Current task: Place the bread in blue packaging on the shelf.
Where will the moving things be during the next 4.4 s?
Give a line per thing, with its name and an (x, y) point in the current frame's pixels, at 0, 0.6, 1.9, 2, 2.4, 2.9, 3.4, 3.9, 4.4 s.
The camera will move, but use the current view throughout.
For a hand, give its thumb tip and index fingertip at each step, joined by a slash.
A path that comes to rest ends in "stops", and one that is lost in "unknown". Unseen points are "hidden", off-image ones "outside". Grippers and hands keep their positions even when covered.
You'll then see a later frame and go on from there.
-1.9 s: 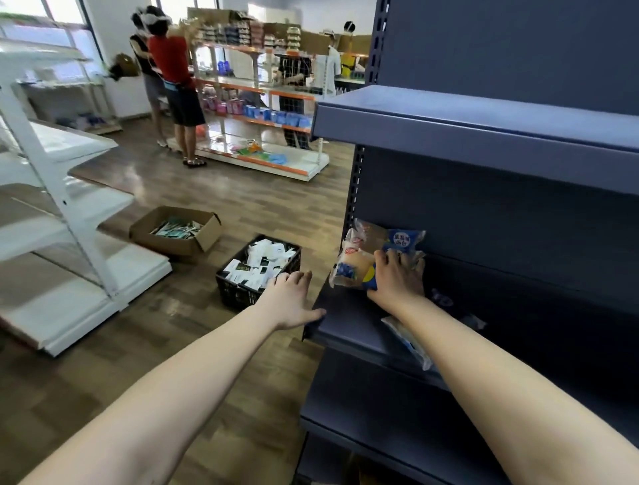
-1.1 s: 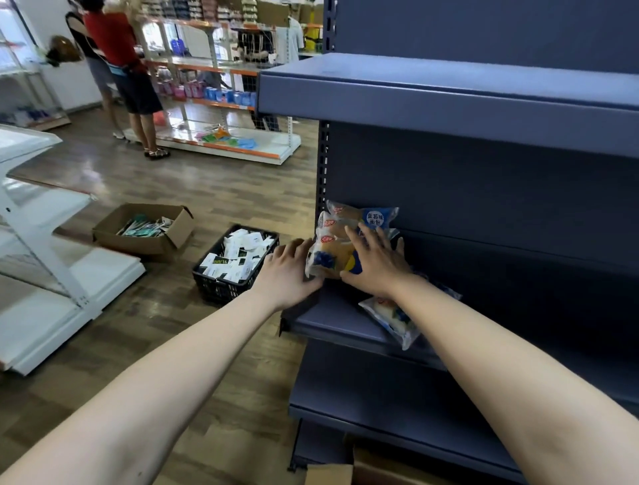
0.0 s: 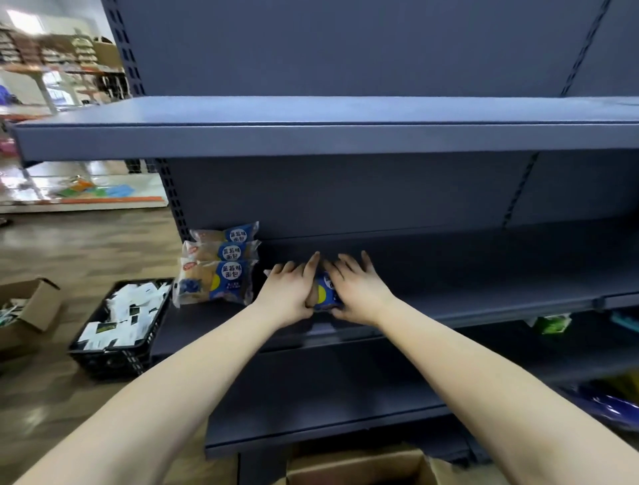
bread in blue packaging: (312, 288) (214, 309) (218, 302) (219, 302) (219, 300) (211, 298) stops
left hand: (313, 303)/(317, 245) (206, 358)/(203, 304) (250, 321)/(230, 271) (249, 322)/(229, 270) (247, 325)/(229, 270) (285, 305)/(274, 268) (387, 363)/(381, 339) outside outside
right hand: (329, 311)/(324, 256) (228, 331)/(225, 284) (267, 303)/(273, 289) (268, 304)/(274, 291) (268, 303)/(272, 292) (288, 311)/(299, 306) (413, 357)/(422, 350) outside/(429, 469) outside

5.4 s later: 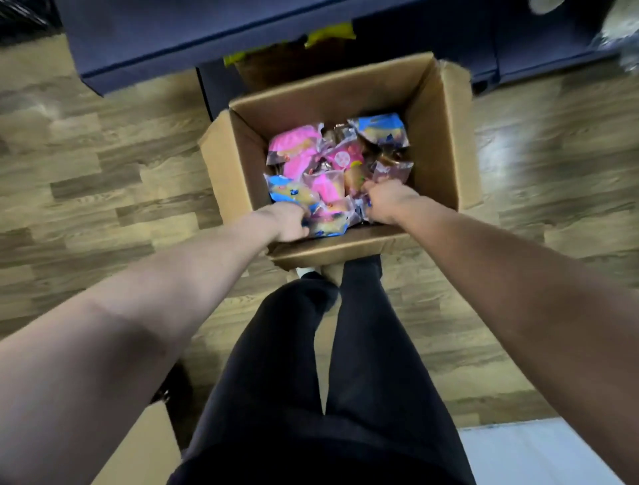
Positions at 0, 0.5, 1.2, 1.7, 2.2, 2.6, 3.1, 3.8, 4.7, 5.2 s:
bread in blue packaging: (371, 209) (380, 208) (381, 199) (361, 166) hidden hidden hidden hidden hidden hidden
bread in blue packaging: (321, 224) (328, 224) (320, 230) (297, 212) outside hidden hidden hidden hidden hidden
left hand: (306, 228)/(307, 212) (330, 234)/(325, 214) (338, 235)/(326, 225) (311, 224)/(300, 186) (175, 18)/outside unknown
right hand: (369, 208)/(367, 188) (380, 219)/(383, 193) (369, 202)/(393, 180) (349, 175)/(378, 144) outside unknown

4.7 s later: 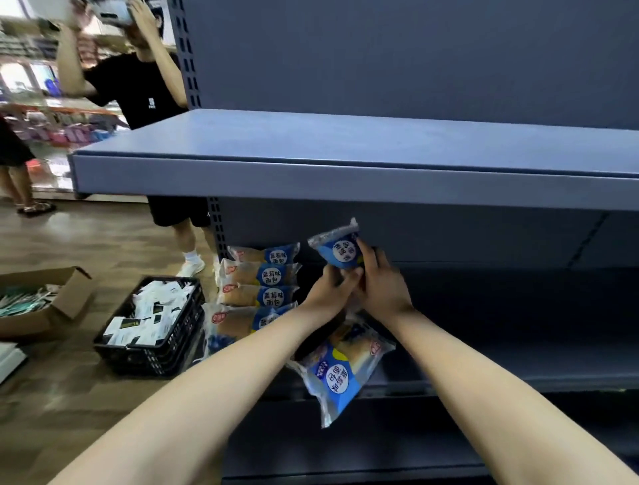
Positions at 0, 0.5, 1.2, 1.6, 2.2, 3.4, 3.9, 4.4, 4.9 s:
bread in blue packaging: (345, 256) (358, 283) (344, 272) (331, 262) (336, 265) (330, 261) stops
bread in blue packaging: (341, 366) (341, 366) (341, 366) (341, 366) (341, 366) (352, 363) (367, 328) (353, 315) (361, 324)
left hand: (359, 270)/(344, 269) (363, 287)/(362, 230) (270, 263)/(265, 245) (273, 269)/(269, 248) (282, 259)/(272, 239) (351, 392)/(328, 341) (368, 342)/(335, 312) (362, 343)/(358, 341) (372, 344)/(364, 340)
right hand: (344, 274)/(358, 240) (384, 308)/(367, 253) (346, 288)/(344, 260) (339, 276)/(332, 244) (348, 282)/(346, 244) (371, 371)/(366, 319) (385, 342)/(395, 322) (358, 353)/(374, 290) (377, 356)/(376, 289)

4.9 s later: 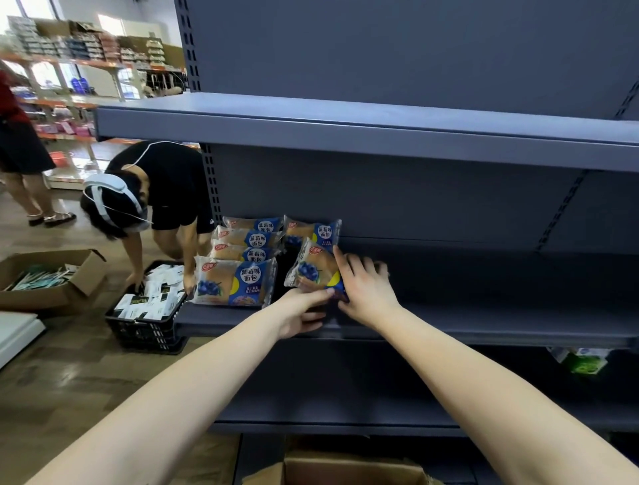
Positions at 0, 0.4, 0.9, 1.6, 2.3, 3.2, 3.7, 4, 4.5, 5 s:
bread in blue packaging: (324, 272) (327, 288) (317, 272) (325, 261) (316, 252) stops
left hand: (334, 290)/(330, 290) (316, 277)/(314, 278) (291, 247)/(296, 248) (259, 248)/(261, 234) (270, 239)/(260, 225) (311, 241)/(305, 225) (392, 316)/(388, 297) (418, 383)/(417, 361) outside outside
right hand: (339, 302)/(339, 245) (355, 320)/(337, 263) (335, 296)/(317, 245) (320, 280)/(310, 237) (300, 270)/(295, 231) (332, 259)/(340, 228) (416, 326)/(422, 300) (445, 391)/(447, 370) outside outside

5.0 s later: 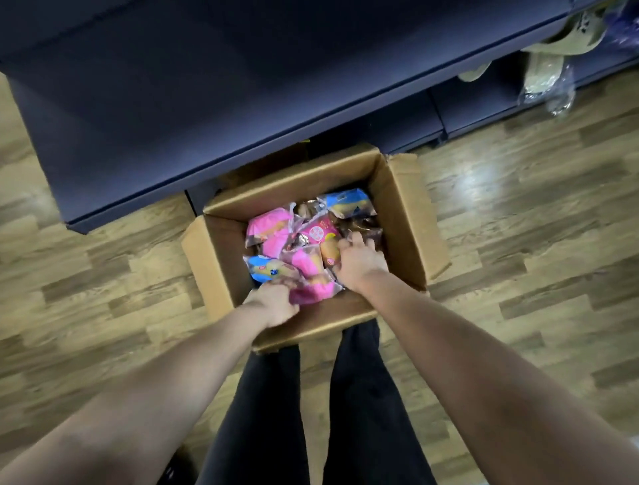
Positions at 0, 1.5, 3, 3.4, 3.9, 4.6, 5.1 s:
bread in blue packaging: (273, 271) (294, 228) hidden hidden hidden hidden hidden
bread in blue packaging: (347, 204) (325, 196) hidden hidden hidden hidden hidden
left hand: (297, 303)/(294, 285) (295, 251)/(286, 210) unknown
right hand: (336, 264)/(342, 241) (340, 197)/(329, 178) unknown

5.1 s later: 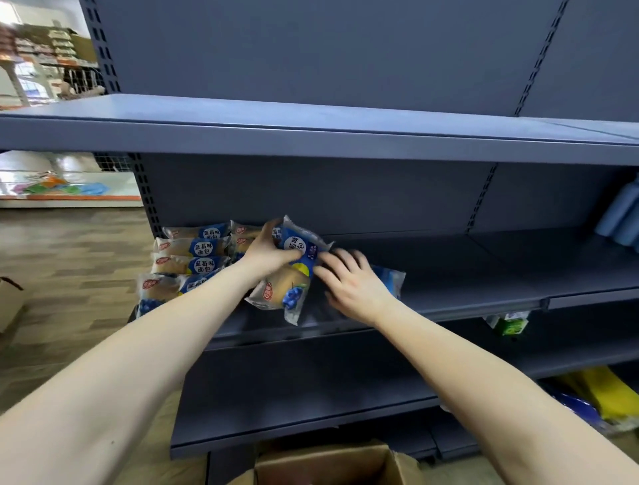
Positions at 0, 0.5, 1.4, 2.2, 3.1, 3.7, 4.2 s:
bread in blue packaging: (290, 270) (294, 303) (276, 266) (266, 266) (261, 267) stops
bread in blue packaging: (384, 285) (384, 285) (384, 285) (384, 285) (371, 291) (381, 283) (352, 291)
left hand: (301, 252)/(285, 218) (295, 312)/(289, 264) (225, 270)/(204, 243) (222, 290)/(203, 257) (352, 295)/(348, 263) (396, 294)/(396, 291) (333, 267)/(349, 265)
right hand: (331, 300)/(318, 268) (320, 313)/(311, 271) (286, 279)/(273, 243) (254, 290)/(252, 246) (368, 293)/(375, 262) (421, 323)/(434, 289) (362, 315)/(369, 259)

